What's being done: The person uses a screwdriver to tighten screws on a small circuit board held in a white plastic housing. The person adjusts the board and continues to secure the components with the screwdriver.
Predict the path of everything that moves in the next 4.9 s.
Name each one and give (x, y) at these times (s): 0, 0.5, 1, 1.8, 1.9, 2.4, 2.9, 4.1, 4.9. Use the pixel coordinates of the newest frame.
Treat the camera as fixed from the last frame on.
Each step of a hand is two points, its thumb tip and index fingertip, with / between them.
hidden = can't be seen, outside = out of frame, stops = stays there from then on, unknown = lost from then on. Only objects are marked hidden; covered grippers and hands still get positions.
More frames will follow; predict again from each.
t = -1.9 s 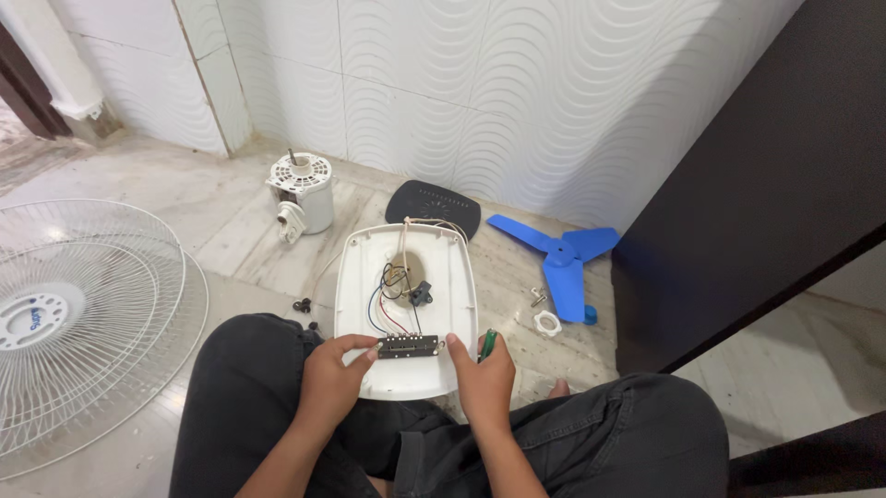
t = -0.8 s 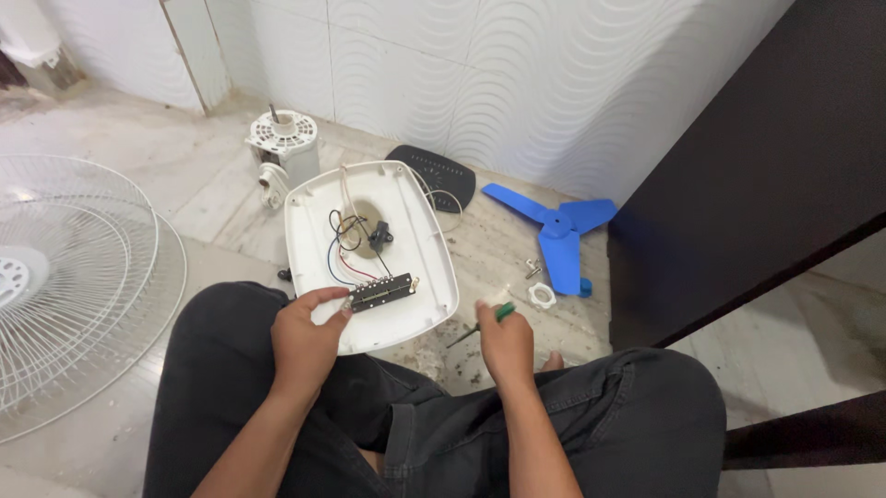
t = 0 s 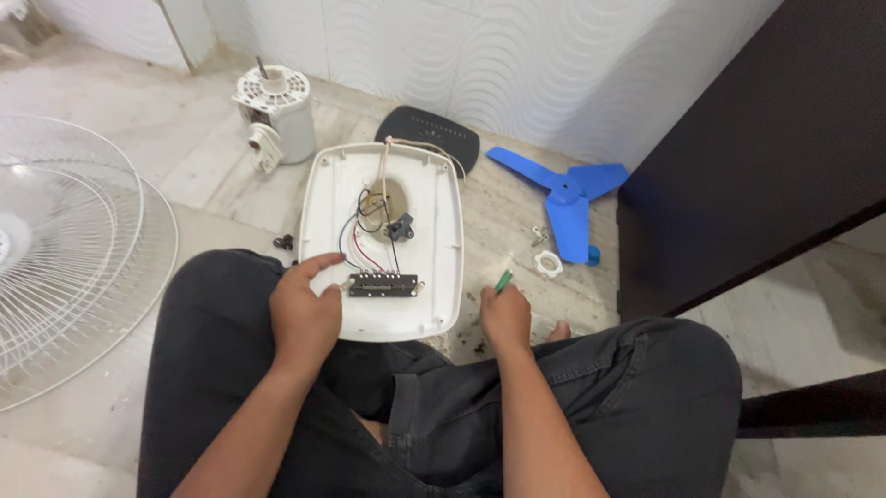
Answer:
white plastic fan base housing: (382, 241) (388, 244) (390, 246) (397, 232) (400, 234) (407, 239) (408, 242) (411, 243) (415, 245)
green-handled screwdriver: (498, 288) (467, 305) (482, 271) (480, 265) (450, 275) (429, 285) (430, 285) (419, 292) (424, 290)
small black circuit board: (383, 285) (387, 288) (389, 290) (404, 274) (403, 276) (407, 279) (409, 282) (408, 287) (396, 291)
left hand: (333, 285)/(337, 257) (335, 289)/(342, 258) (336, 291)/(345, 260) (367, 288)/(368, 267) (371, 293)/(370, 270) (376, 296)/(372, 281) (379, 297)/(371, 287) (375, 297)/(369, 290) (381, 302)/(372, 294)
right hand: (489, 283)/(497, 293) (464, 314)/(465, 308) (478, 278)/(479, 280) (436, 265)/(449, 266) (410, 279)/(416, 276) (392, 287)/(401, 285) (392, 292)/(402, 287) (392, 298)/(397, 294) (398, 289)/(400, 282)

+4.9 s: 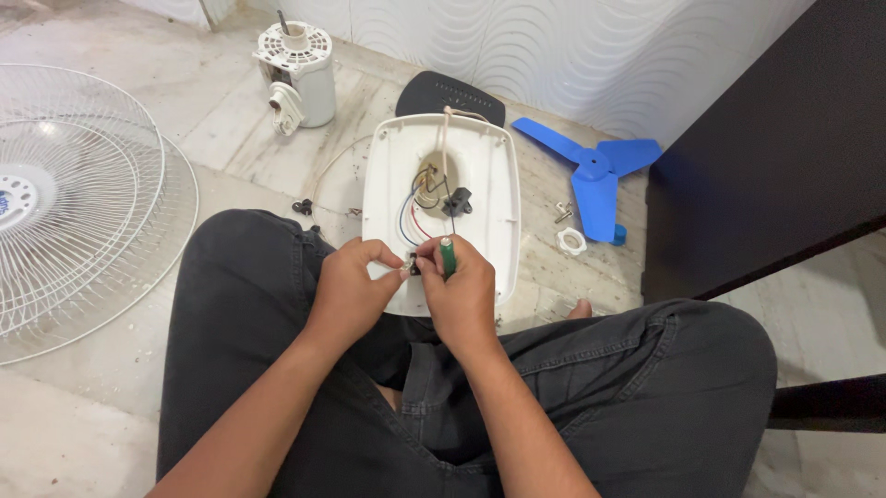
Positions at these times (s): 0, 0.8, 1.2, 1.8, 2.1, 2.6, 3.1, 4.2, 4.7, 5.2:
white plastic fan base housing: (440, 216) (440, 216) (432, 210) (428, 206) (425, 203) (426, 205) (430, 211) (427, 205) (430, 208) (426, 200)
green-handled screwdriver: (448, 263) (409, 280) (390, 291) (392, 298) (395, 295) (430, 275) (469, 257) (438, 275) (439, 274) (432, 266)
small black circuit board: (419, 263) (440, 256) (437, 255) (434, 251) (431, 248) (432, 249) (429, 255) (433, 248) (435, 251) (433, 243)
left hand: (403, 273)/(394, 265) (389, 272)/(392, 262) (390, 265)/(389, 260) (391, 259)/(387, 258) (391, 260)/(385, 256) (393, 260)/(384, 260) (395, 259)/(385, 260) (391, 263)/(390, 260) (393, 262)/(391, 256) (393, 259)/(390, 244)
right hand: (422, 261)/(424, 253) (411, 273)/(408, 269) (403, 270)/(404, 278) (407, 275)/(403, 275) (408, 277)/(395, 250) (420, 275)/(412, 261) (467, 240)/(449, 261) (420, 268)/(416, 264) (420, 266)/(416, 265) (412, 258)/(417, 255)

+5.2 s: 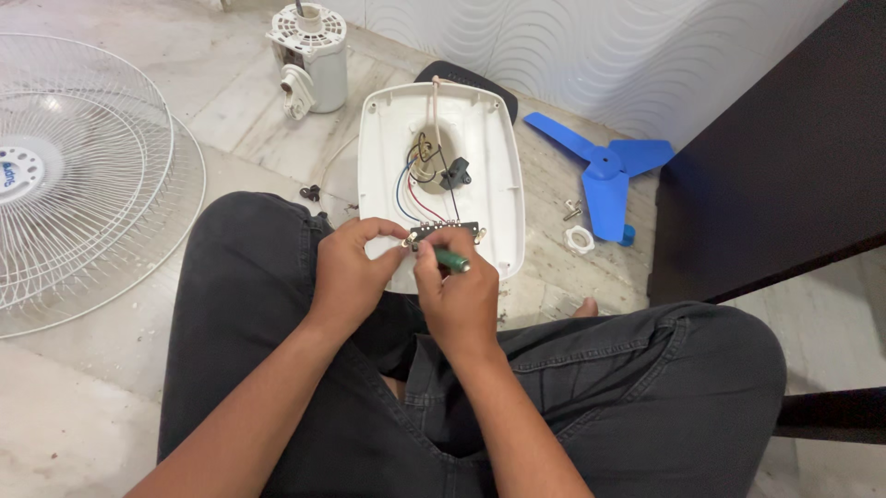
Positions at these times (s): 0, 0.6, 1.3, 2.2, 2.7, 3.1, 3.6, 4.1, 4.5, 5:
white plastic fan base housing: (440, 188) (439, 184) (450, 204) (439, 186) stops
green-handled screwdriver: (444, 256) (440, 254) (460, 256) (445, 251) (434, 255) (429, 258) (417, 259) (422, 263) stops
small black circuit board: (446, 232) (444, 227) (441, 252) (441, 232) stops
right hand: (424, 246)/(430, 244) (412, 241)/(439, 238) (449, 232)/(455, 229) (430, 249)/(434, 232) (421, 253)/(427, 239) (415, 258)/(420, 241) (402, 250)/(421, 250) (402, 252)/(422, 251) (396, 252)/(416, 252) (410, 254)/(417, 251)

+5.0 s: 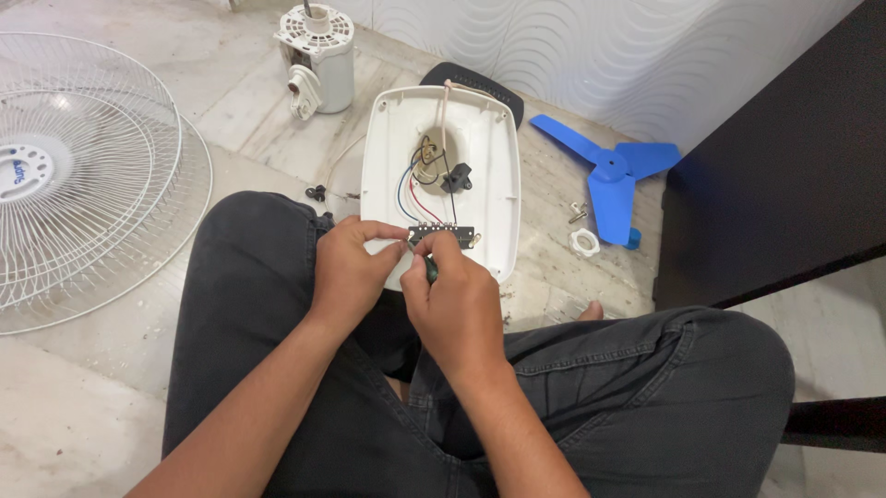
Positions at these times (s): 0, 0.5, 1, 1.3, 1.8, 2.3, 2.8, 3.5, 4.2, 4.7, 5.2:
green-handled screwdriver: (428, 266) (394, 260) (443, 249) (429, 248) (428, 247) (395, 249) (390, 254) (393, 254) (391, 257) (410, 268) (396, 255)
right hand: (414, 257)/(421, 253) (395, 262)/(407, 249) (450, 246)/(456, 237) (428, 255)/(437, 239) (428, 253)/(438, 237) (379, 283)/(370, 259) (366, 291)/(359, 265) (371, 293)/(362, 267) (394, 272)/(395, 233) (404, 280)/(410, 245) (389, 294)/(386, 265)

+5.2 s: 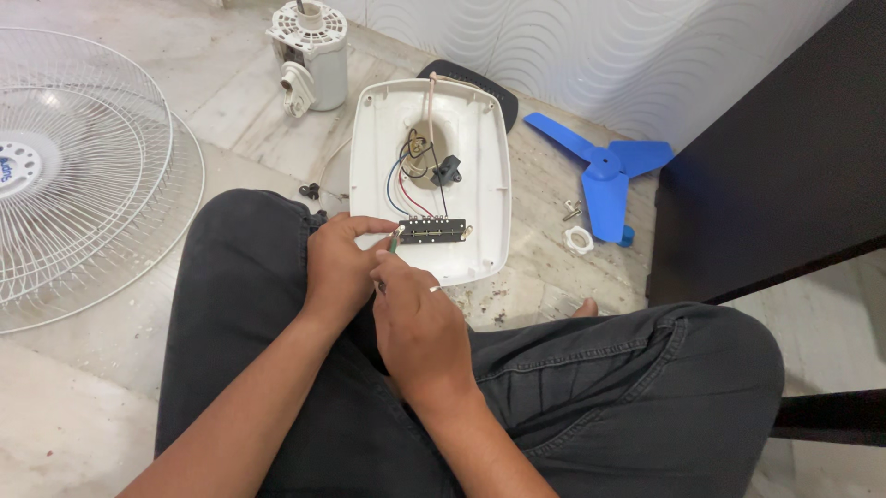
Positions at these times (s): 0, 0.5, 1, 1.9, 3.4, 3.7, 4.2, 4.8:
green-handled screwdriver: (389, 252) (390, 251) (392, 249) (409, 269) (422, 260) stops
right hand: (382, 291)/(379, 262) (382, 290)/(381, 265) (389, 281)/(386, 258) (402, 274)/(410, 252) (411, 270)/(429, 254) (418, 264)/(435, 261) (421, 272)/(435, 262) (420, 269)/(440, 254)

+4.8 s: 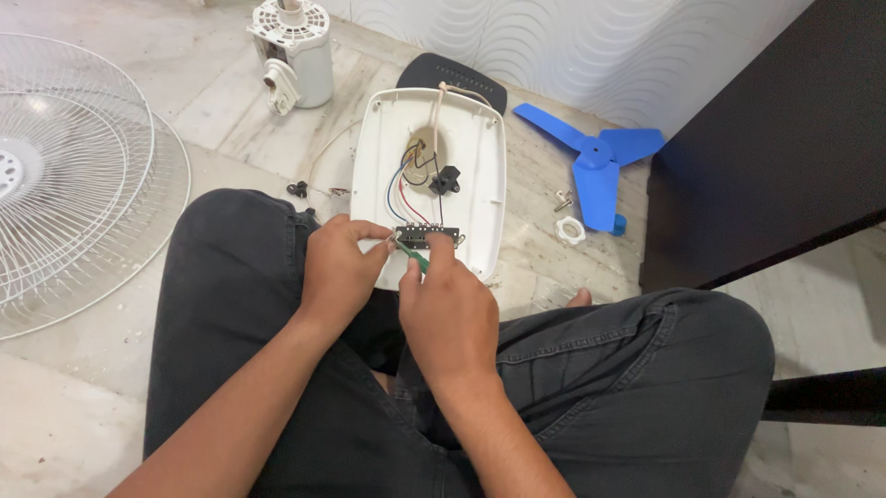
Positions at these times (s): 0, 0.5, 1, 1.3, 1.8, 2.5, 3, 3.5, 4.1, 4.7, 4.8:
right hand: (411, 267)/(431, 251) (408, 265)/(429, 280) (403, 259)/(424, 278) (409, 258)/(433, 284) (396, 270)/(406, 257) (399, 252)/(420, 274) (405, 264)/(414, 257) (402, 254)/(422, 245) (401, 259)/(424, 281) (403, 261)/(415, 258) (399, 259)/(416, 266)

